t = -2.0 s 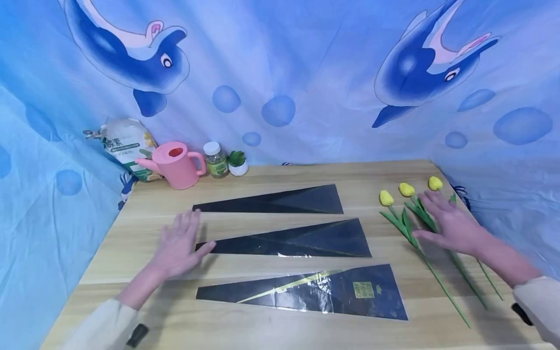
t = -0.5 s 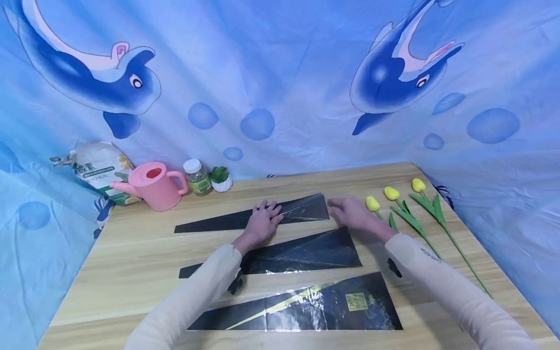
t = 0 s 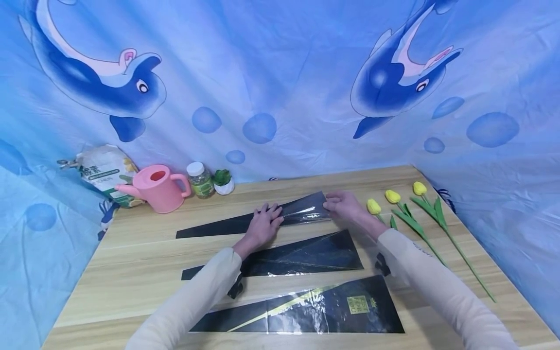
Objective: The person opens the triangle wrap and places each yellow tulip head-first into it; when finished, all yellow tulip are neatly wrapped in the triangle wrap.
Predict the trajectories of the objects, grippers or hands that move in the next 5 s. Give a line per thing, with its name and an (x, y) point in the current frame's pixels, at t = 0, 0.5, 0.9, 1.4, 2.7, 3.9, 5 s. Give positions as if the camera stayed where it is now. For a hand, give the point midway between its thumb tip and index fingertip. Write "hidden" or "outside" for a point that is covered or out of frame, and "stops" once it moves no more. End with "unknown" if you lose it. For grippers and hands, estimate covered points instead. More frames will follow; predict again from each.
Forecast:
black triangular flower wrap: (280, 214) (280, 216) (280, 215) (279, 214) (276, 218) (270, 219) (269, 220)
left hand: (277, 214) (279, 215) (277, 213) (275, 211) (288, 212) (283, 210) (283, 209)
right hand: (322, 201) (322, 204) (322, 206) (323, 205) (320, 208) (324, 191) (403, 248)

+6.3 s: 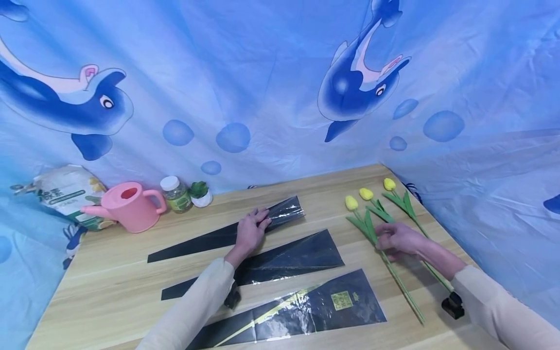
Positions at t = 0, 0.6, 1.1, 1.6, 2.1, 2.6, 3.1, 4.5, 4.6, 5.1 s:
yellow tulip: (376, 243) (367, 204) (369, 179) (362, 174) (345, 180) (332, 186) (325, 192) (315, 200) (313, 200) (309, 202)
right hand: (373, 241) (363, 204) (367, 177) (362, 171) (344, 178) (332, 184) (322, 188) (326, 189) (326, 189) (323, 192)

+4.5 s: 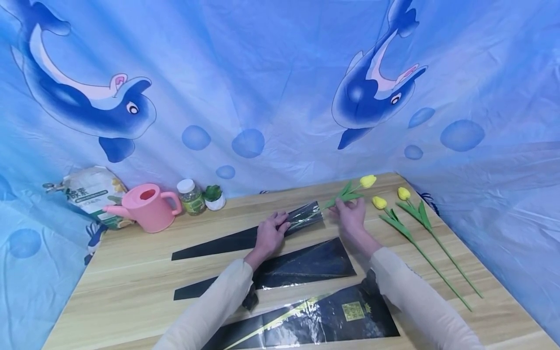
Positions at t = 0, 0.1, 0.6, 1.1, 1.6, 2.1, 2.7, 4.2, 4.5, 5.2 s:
yellow tulip: (327, 206) (326, 206) (322, 208) (318, 210) (319, 210) (316, 214) (308, 215) (302, 221) stops
right hand: (338, 196) (339, 196) (335, 199) (332, 201) (340, 199) (332, 204) (325, 205) (328, 217) (344, 205) (336, 211)

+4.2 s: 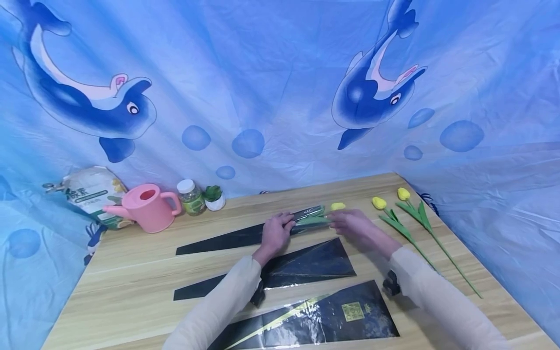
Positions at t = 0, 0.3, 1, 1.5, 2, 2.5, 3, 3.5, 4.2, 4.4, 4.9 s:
yellow tulip: (302, 222) (302, 222) (299, 224) (294, 227) (291, 226) (285, 227) (283, 227) (281, 226) (273, 225) stops
left hand: (290, 220) (289, 220) (289, 220) (292, 220) (292, 219) (293, 218) (294, 218) (293, 216) (299, 246) (299, 256) (302, 262)
right hand: (328, 217) (344, 206) (336, 211) (325, 215) (320, 209) (317, 206) (316, 205) (313, 204) (347, 213) (347, 224) (350, 238)

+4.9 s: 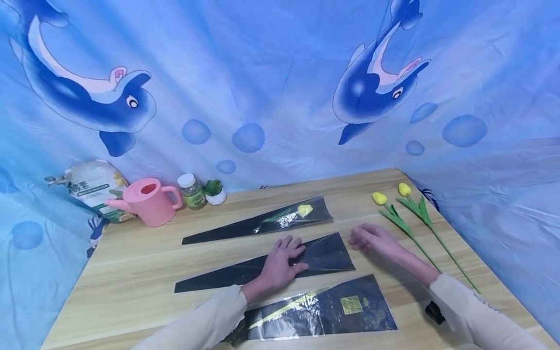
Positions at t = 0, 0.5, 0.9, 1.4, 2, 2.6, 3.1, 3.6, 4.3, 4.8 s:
right hand: (350, 234) (348, 237) (344, 239) (340, 240) (339, 240) (346, 242) (338, 229) (336, 226) (340, 231) (394, 220)

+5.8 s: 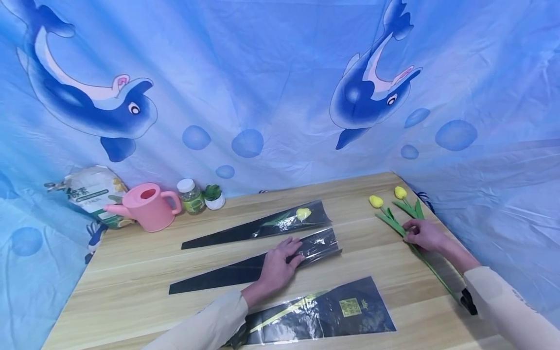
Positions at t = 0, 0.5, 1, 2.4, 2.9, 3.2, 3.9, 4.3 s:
yellow tulip: (409, 239) (404, 241) (394, 232) (391, 194) (383, 204) (376, 210) (360, 222) (355, 225)
right hand: (403, 236) (398, 239) (390, 227) (389, 190) (383, 199) (374, 207) (355, 221) (352, 224)

